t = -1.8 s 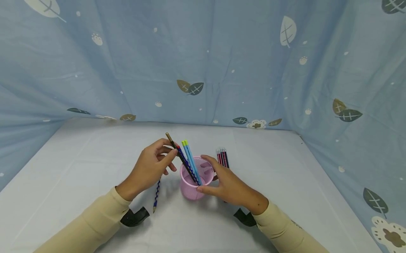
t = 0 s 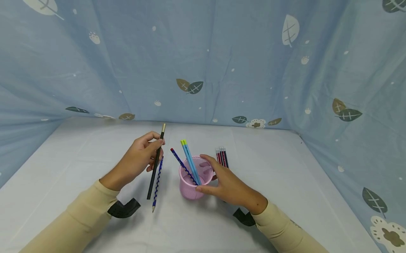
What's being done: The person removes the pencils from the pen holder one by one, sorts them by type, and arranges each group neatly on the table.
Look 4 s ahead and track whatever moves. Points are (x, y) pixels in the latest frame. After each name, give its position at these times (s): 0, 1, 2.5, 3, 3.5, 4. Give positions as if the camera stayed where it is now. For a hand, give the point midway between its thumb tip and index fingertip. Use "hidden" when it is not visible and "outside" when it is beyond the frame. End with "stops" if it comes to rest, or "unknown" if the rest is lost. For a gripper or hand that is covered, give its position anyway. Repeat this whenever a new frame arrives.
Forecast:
black pencil with gold end: (156, 162) (155, 173) (155, 183) stops
left hand: (161, 144) (159, 154) (159, 162) stops

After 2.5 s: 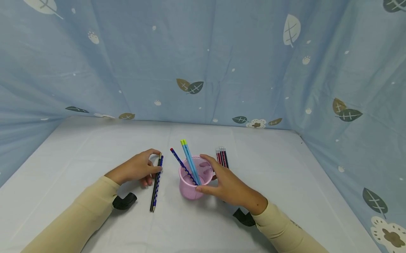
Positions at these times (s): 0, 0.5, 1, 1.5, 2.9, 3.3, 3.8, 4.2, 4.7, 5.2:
dark blue patterned pencil: (185, 169) (185, 169) (185, 169) (185, 169) (185, 169) (185, 169) (183, 169) (182, 165) (179, 160) (171, 154)
left hand: (159, 162) (160, 162) (160, 163) (159, 162) (178, 165) (179, 166) (179, 166) (177, 161) (174, 155) (166, 145)

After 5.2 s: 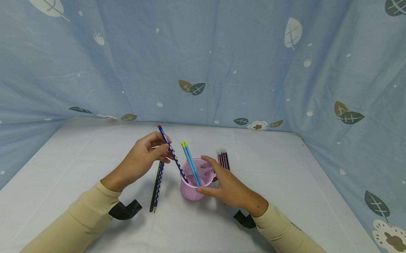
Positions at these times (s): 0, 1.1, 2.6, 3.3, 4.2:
dark blue patterned pencil: (173, 155) (161, 151) (158, 169) (156, 172) (154, 182)
left hand: (168, 145) (158, 135) (161, 152) (159, 158) (157, 163)

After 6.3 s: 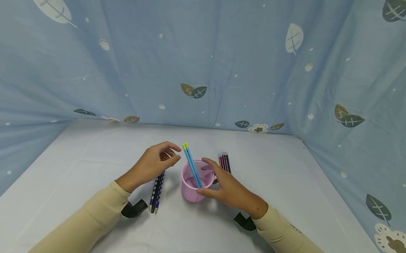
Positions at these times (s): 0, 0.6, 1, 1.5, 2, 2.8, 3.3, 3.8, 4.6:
light blue pencil with yellow eraser: (192, 167) (192, 167) (192, 167) (192, 167) (192, 167) (186, 158) (180, 150) (168, 143) (159, 150)
left hand: (179, 155) (185, 157) (186, 159) (188, 164) (188, 163) (182, 151) (175, 140) (161, 127) (157, 133)

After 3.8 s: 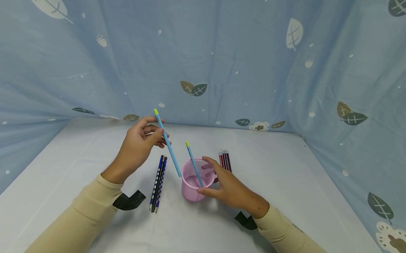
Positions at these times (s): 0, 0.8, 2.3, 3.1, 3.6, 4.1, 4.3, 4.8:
light blue pencil with yellow eraser: (168, 143) (158, 149) (154, 175) (154, 179) (154, 180) (155, 181) (151, 199) (151, 199)
left hand: (161, 126) (157, 132) (156, 157) (156, 163) (156, 163) (157, 162) (158, 156) (171, 143)

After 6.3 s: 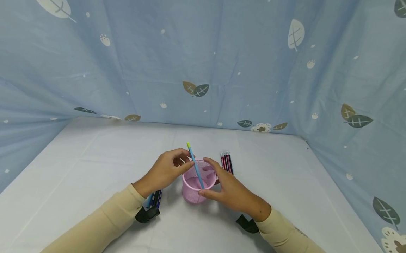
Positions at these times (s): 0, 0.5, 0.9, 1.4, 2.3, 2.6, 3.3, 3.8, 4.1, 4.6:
light blue pencil with yellow eraser: (196, 166) (196, 166) (196, 166) (196, 167) (187, 153) (178, 145) (169, 141) (161, 140) (158, 147) (155, 165)
left hand: (192, 163) (192, 164) (192, 164) (192, 164) (185, 147) (176, 136) (164, 128) (156, 127) (156, 133) (155, 149)

